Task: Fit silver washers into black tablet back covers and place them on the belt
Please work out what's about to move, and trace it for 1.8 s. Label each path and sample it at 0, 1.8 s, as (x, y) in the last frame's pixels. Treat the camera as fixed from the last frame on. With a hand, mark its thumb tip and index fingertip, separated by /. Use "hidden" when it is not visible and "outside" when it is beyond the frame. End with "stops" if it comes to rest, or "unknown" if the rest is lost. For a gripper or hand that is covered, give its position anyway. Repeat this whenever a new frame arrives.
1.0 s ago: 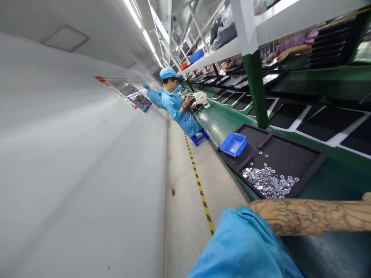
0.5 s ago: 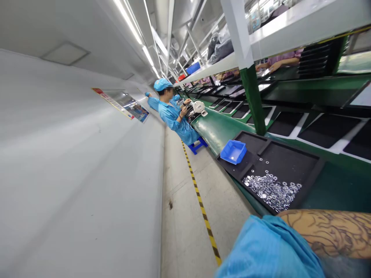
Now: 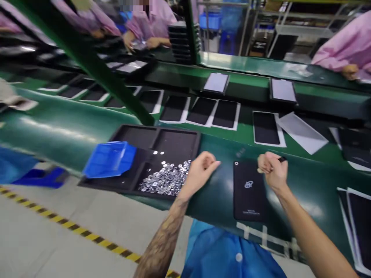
left hand: (220, 162)/(215, 165) (172, 154)/(173, 165)

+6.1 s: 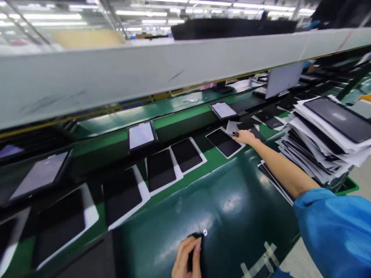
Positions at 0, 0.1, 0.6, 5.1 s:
bundle of black covers and white sheets: (224, 142) (224, 142) (206, 148) hidden
pen-like pressing tool with black end: (236, 134) (234, 133) (219, 143) hidden
left hand: (196, 243)/(200, 239) (192, 242)/(196, 239) (197, 239)/(206, 234) (163, 255)/(173, 248)
right hand: (236, 135)/(240, 133) (233, 139)/(236, 137) (216, 145)/(220, 141) unknown

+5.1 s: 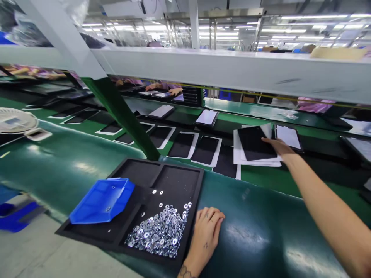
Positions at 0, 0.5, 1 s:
bundle of black covers and white sheets: hidden (229, 157) (243, 144)

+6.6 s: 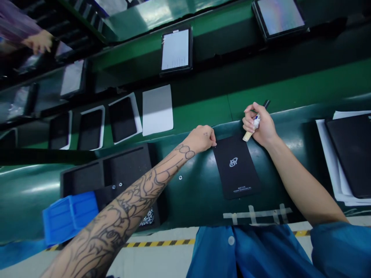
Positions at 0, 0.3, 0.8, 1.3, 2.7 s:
pen-like pressing tool with black end: (257, 120) (256, 120) (255, 119) (255, 119) (208, 141)
left hand: (213, 144)/(213, 145) (212, 145)/(215, 143) (214, 147)/(210, 146) (213, 147)/(210, 148) (182, 183)/(179, 176)
right hand: (253, 98)/(250, 112) (251, 98)/(249, 112) (249, 100)/(249, 112) (249, 99)/(249, 111) (189, 136)/(215, 148)

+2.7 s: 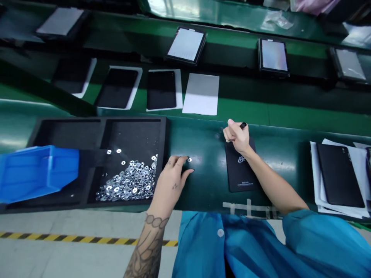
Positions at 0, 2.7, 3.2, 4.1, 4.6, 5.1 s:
black tablet back cover: (241, 165) (241, 165) (241, 165) (242, 164) (250, 96) (257, 95)
black tablet back cover: (161, 90) (161, 90) (161, 90) (161, 90) (161, 90) (202, 94)
pen-like pressing tool with black end: (238, 130) (234, 133) (239, 135) (276, 182) (274, 113) (222, 96)
small silver washer: hidden hidden hidden (228, 144) (238, 75) (240, 82)
right hand: (228, 120)/(237, 139) (224, 126)/(233, 142) (224, 128)/(233, 142) (262, 171)/(262, 165) (257, 103)/(261, 101) (215, 101)/(220, 98)

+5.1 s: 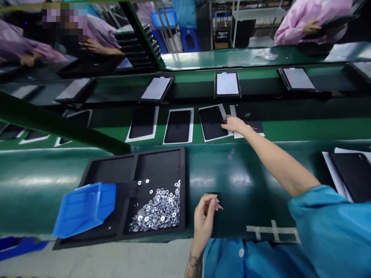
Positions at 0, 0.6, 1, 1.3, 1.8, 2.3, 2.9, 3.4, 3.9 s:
black tablet back cover: (213, 123) (250, 152) (245, 179) stops
pen-like pressing tool with black end: (228, 120) (261, 171) (237, 183) (255, 174) (253, 171) (241, 148) (234, 149) (234, 149) (271, 149)
small silver washer: hidden (206, 171) (228, 158) (230, 156) stops
small silver washer: hidden hidden hidden hidden hidden hidden (171, 190) (169, 193) (196, 193)
left hand: (213, 199)/(215, 196) (206, 172)/(205, 171) (227, 158)/(227, 158) (229, 156)/(229, 157) (228, 158)/(228, 155) (225, 152)/(222, 145) (170, 198)/(173, 194) (168, 195)/(167, 196) (194, 197)/(198, 197)
right hand: (223, 125)/(227, 122) (244, 175)/(241, 172) (236, 183)/(234, 180) (248, 173)/(247, 171) (248, 172)/(249, 171) (233, 136)/(242, 151) (224, 143)/(235, 157) (224, 146)/(235, 158) (264, 139)/(263, 150)

